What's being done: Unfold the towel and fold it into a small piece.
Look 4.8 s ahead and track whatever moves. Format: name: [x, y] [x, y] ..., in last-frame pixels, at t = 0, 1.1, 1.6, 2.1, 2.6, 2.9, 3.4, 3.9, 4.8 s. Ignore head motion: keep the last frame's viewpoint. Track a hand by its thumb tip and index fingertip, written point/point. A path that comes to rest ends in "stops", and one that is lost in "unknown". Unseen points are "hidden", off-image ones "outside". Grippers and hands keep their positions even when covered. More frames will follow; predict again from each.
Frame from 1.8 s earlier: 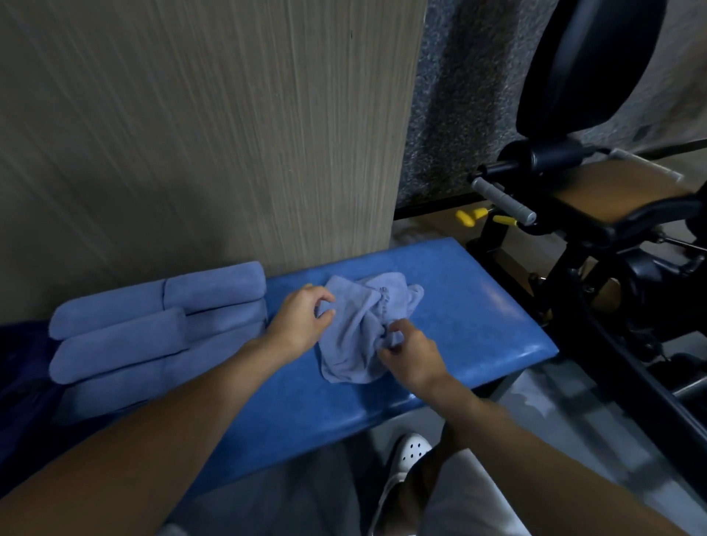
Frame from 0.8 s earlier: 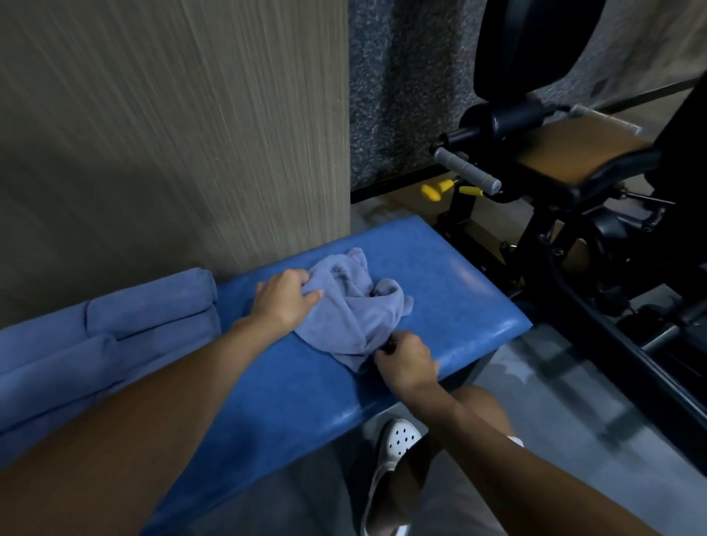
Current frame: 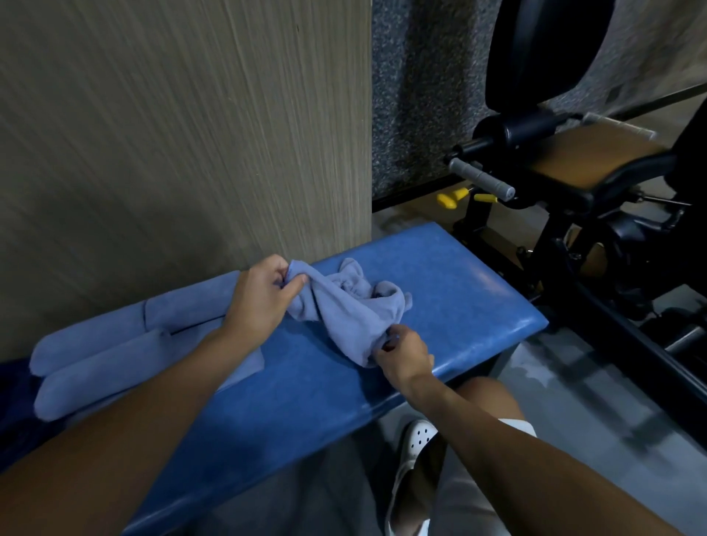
light blue Yoga Fitness towel: [348, 311] [328, 295] [324, 299] [312, 288] [320, 272] [309, 280] [305, 298] [325, 274] [326, 269]
left hand: [301, 275]/[282, 287] [235, 224]/[219, 246] [196, 200]/[184, 214] [156, 188]/[153, 192] [156, 157]/[152, 165] [150, 153]/[145, 165] [150, 176]/[157, 182] [163, 198]/[152, 174] [178, 193]/[177, 178]
right hand: [377, 344]/[382, 336] [391, 252]/[411, 249] [417, 221]/[428, 191] [428, 209]/[429, 166] [454, 163]/[458, 148] [455, 178]/[443, 169] [435, 208]/[426, 186] [473, 165]/[460, 150] [473, 153]/[470, 171]

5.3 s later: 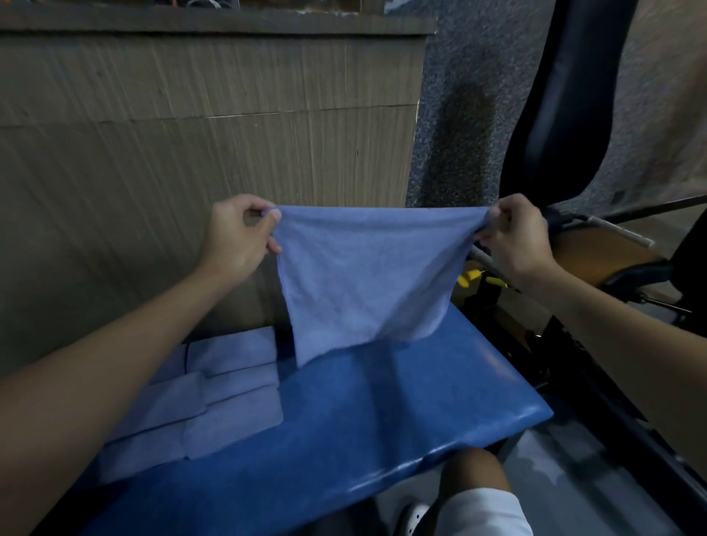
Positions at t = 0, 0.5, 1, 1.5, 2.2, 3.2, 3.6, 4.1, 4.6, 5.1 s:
light blue Yoga Fitness towel: [372, 276] [376, 391] [377, 424] [376, 423] [378, 429] [374, 428] [377, 428] [380, 413] [428, 379] [451, 376]
left hand: [273, 210]/[274, 211] [292, 414]/[295, 422] [301, 410]/[301, 421] [328, 354]/[332, 356] [323, 357]/[313, 359] [322, 353]/[321, 356] [322, 352]/[321, 353] [318, 347]/[318, 348] [320, 323]/[322, 326] [327, 307]/[325, 305]
right hand: [494, 211]/[490, 219] [485, 396]/[479, 405] [483, 419]/[476, 427] [430, 351]/[427, 356] [435, 355]/[440, 356] [416, 352]/[415, 357] [417, 356]/[419, 359] [434, 338]/[438, 345] [514, 304]/[528, 314] [562, 281]/[585, 300]

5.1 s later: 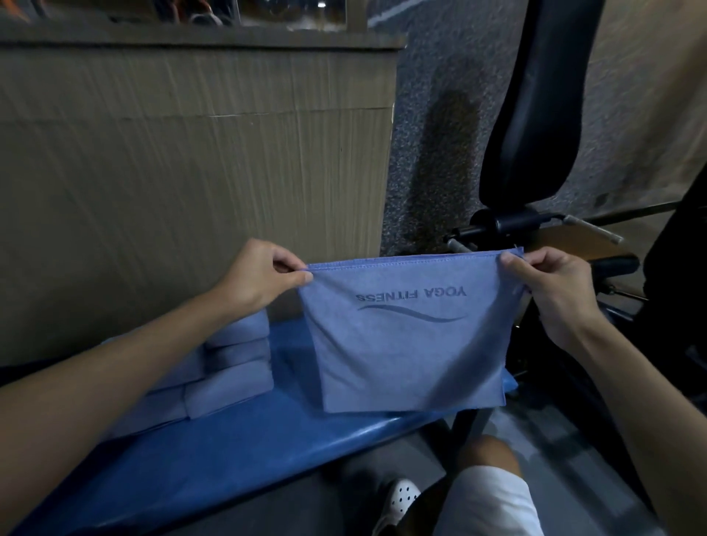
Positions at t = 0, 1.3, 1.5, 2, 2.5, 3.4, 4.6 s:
light blue Yoga Fitness towel: [411, 332] [386, 332] [377, 313] [373, 295] [371, 381] [370, 365] [369, 369]
left hand: [309, 277]/[307, 274] [287, 266]/[289, 261] [291, 253]/[290, 252] [292, 294]/[294, 290] [285, 413]/[288, 410] [298, 337]/[303, 338] [352, 370]/[353, 346]
right hand: [501, 253]/[518, 268] [483, 259]/[488, 264] [471, 251]/[473, 251] [456, 287]/[461, 281] [461, 417]/[462, 417] [431, 333]/[428, 335] [387, 364]/[392, 352]

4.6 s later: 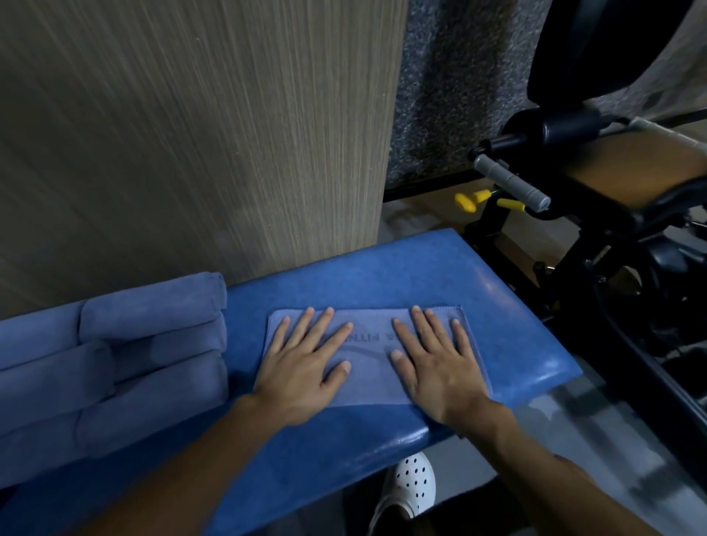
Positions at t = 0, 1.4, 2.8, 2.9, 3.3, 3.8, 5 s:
light blue Yoga Fitness towel: [370, 356] [380, 387] [401, 370] [400, 369] [397, 365] stops
left hand: [345, 360]/[346, 322] [294, 471]/[343, 411] [352, 408]/[340, 424] [351, 402]/[338, 423] [343, 391]/[332, 391] [351, 438]/[358, 378] [364, 393]/[364, 360]
right hand: [397, 350]/[403, 326] [422, 467]/[375, 402] [452, 421]/[445, 428] [444, 406]/[447, 425] [438, 398]/[450, 417] [448, 454]/[429, 398] [436, 389]/[434, 367]

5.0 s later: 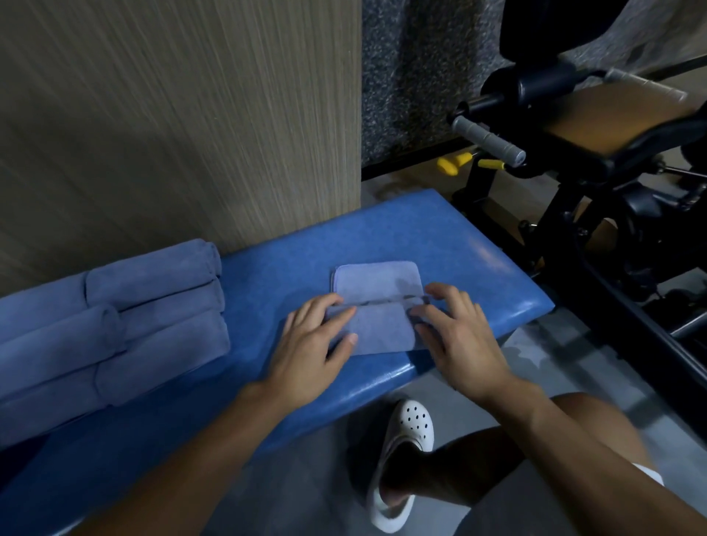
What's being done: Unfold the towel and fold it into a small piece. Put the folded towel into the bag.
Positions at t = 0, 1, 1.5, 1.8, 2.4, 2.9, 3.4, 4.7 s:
light blue Yoga Fitness towel: [378, 309] [373, 315] [374, 316] [362, 307] [198, 313] [177, 307] [159, 309] [148, 307]
left hand: [352, 333]/[352, 307] [338, 305]/[330, 287] [342, 302]/[335, 294] [331, 293]/[324, 289] [147, 304]/[148, 297] [103, 346]/[101, 313] [80, 362]/[70, 325] outside
right hand: [417, 325]/[414, 306] [411, 296]/[426, 282] [397, 303]/[405, 297] [391, 293]/[394, 284] [222, 282]/[231, 297] [192, 279]/[203, 288] [173, 282]/[185, 291] outside

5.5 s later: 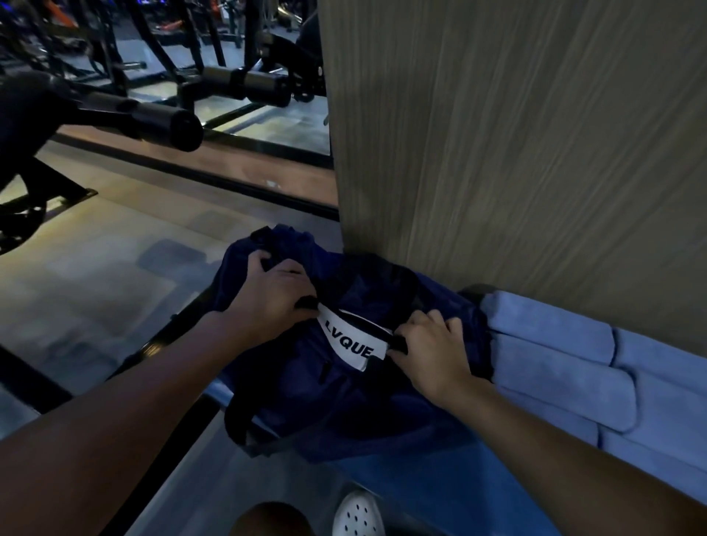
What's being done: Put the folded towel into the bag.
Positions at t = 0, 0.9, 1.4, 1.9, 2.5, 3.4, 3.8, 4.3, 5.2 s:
light blue Yoga Fitness towel: [674, 418] [674, 418] [674, 418] [674, 418] [674, 418] outside outside outside outside
navy LVQUE duffel bag: [342, 354] [315, 308] outside outside outside outside stops
left hand: [319, 310]/[311, 307] [192, 162]/[171, 143] unknown
right hand: [388, 339]/[391, 330] [422, 221]/[428, 223] unknown

